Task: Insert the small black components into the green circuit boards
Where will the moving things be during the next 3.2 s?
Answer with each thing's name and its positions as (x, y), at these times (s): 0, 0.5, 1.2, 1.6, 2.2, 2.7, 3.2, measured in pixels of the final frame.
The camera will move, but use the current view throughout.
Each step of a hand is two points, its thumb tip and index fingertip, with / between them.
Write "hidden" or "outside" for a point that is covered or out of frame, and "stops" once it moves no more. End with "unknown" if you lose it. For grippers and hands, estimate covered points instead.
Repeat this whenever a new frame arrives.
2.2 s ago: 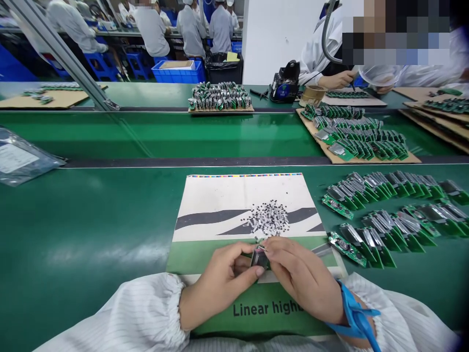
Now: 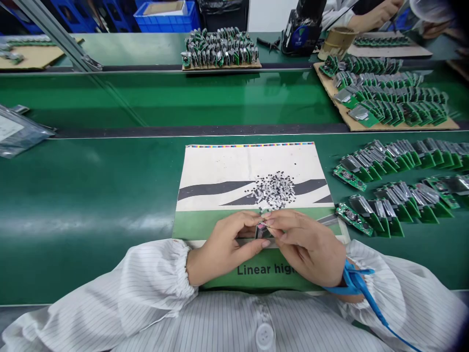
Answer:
right hand: (277, 233)/(278, 249) (279, 237)/(270, 245) (278, 231)/(277, 243) (278, 230)/(280, 239) (278, 229)/(275, 234) (283, 228)/(274, 242) (276, 239)/(279, 237)

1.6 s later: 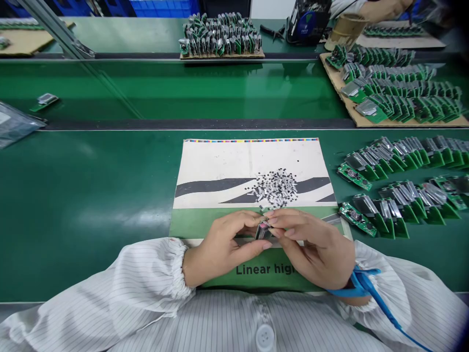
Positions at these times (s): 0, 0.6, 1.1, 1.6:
right hand: (280, 232)/(282, 242) (280, 230)/(278, 237) (286, 230)/(276, 245) (278, 242)/(282, 241)

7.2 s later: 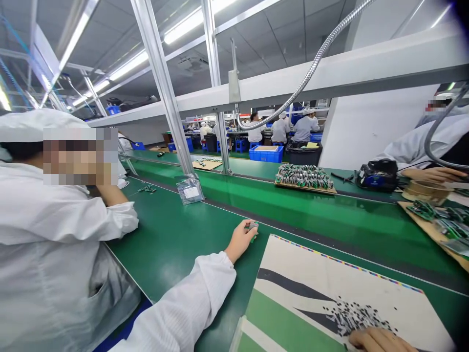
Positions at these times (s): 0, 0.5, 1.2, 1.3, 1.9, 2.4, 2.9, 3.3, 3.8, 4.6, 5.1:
green circuit board with metal block: (252, 228) (253, 228) (338, 345) outside outside outside outside outside outside outside outside
left hand: (256, 226)/(256, 223) (257, 224)/(256, 222) outside/(345, 348) outside outside outside outside outside outside outside outside

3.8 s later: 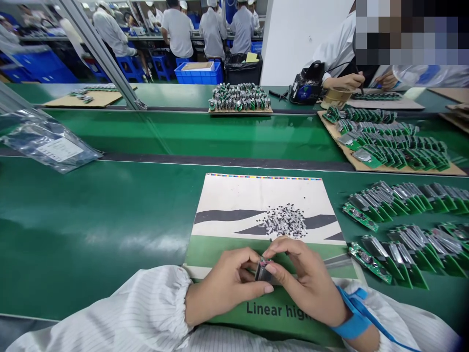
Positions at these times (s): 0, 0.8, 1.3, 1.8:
left hand: (274, 291)/(261, 277) (269, 289)/(272, 275) (270, 286)/(270, 279) (269, 286)/(271, 279)
right hand: (272, 263)/(270, 255) (270, 269)/(267, 260) (270, 272)/(269, 262) (274, 281)/(272, 271)

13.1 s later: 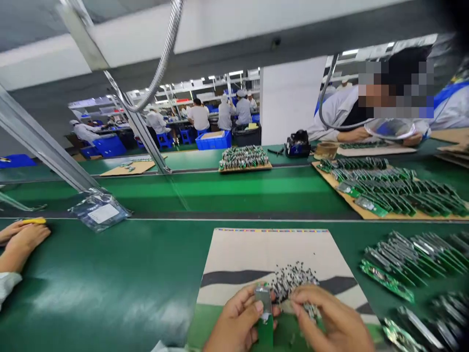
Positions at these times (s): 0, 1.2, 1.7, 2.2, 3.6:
green circuit board with metal block: (264, 313) (275, 328) stops
left hand: (262, 301)/(267, 289) (287, 348)/(284, 338) (287, 348)/(282, 338) (286, 350)/(279, 342) outside/(279, 347)
right hand: (296, 308)/(292, 313) (286, 325)/(281, 327) (290, 326)/(282, 327) (291, 327)/(283, 330) (292, 339)/(289, 312)

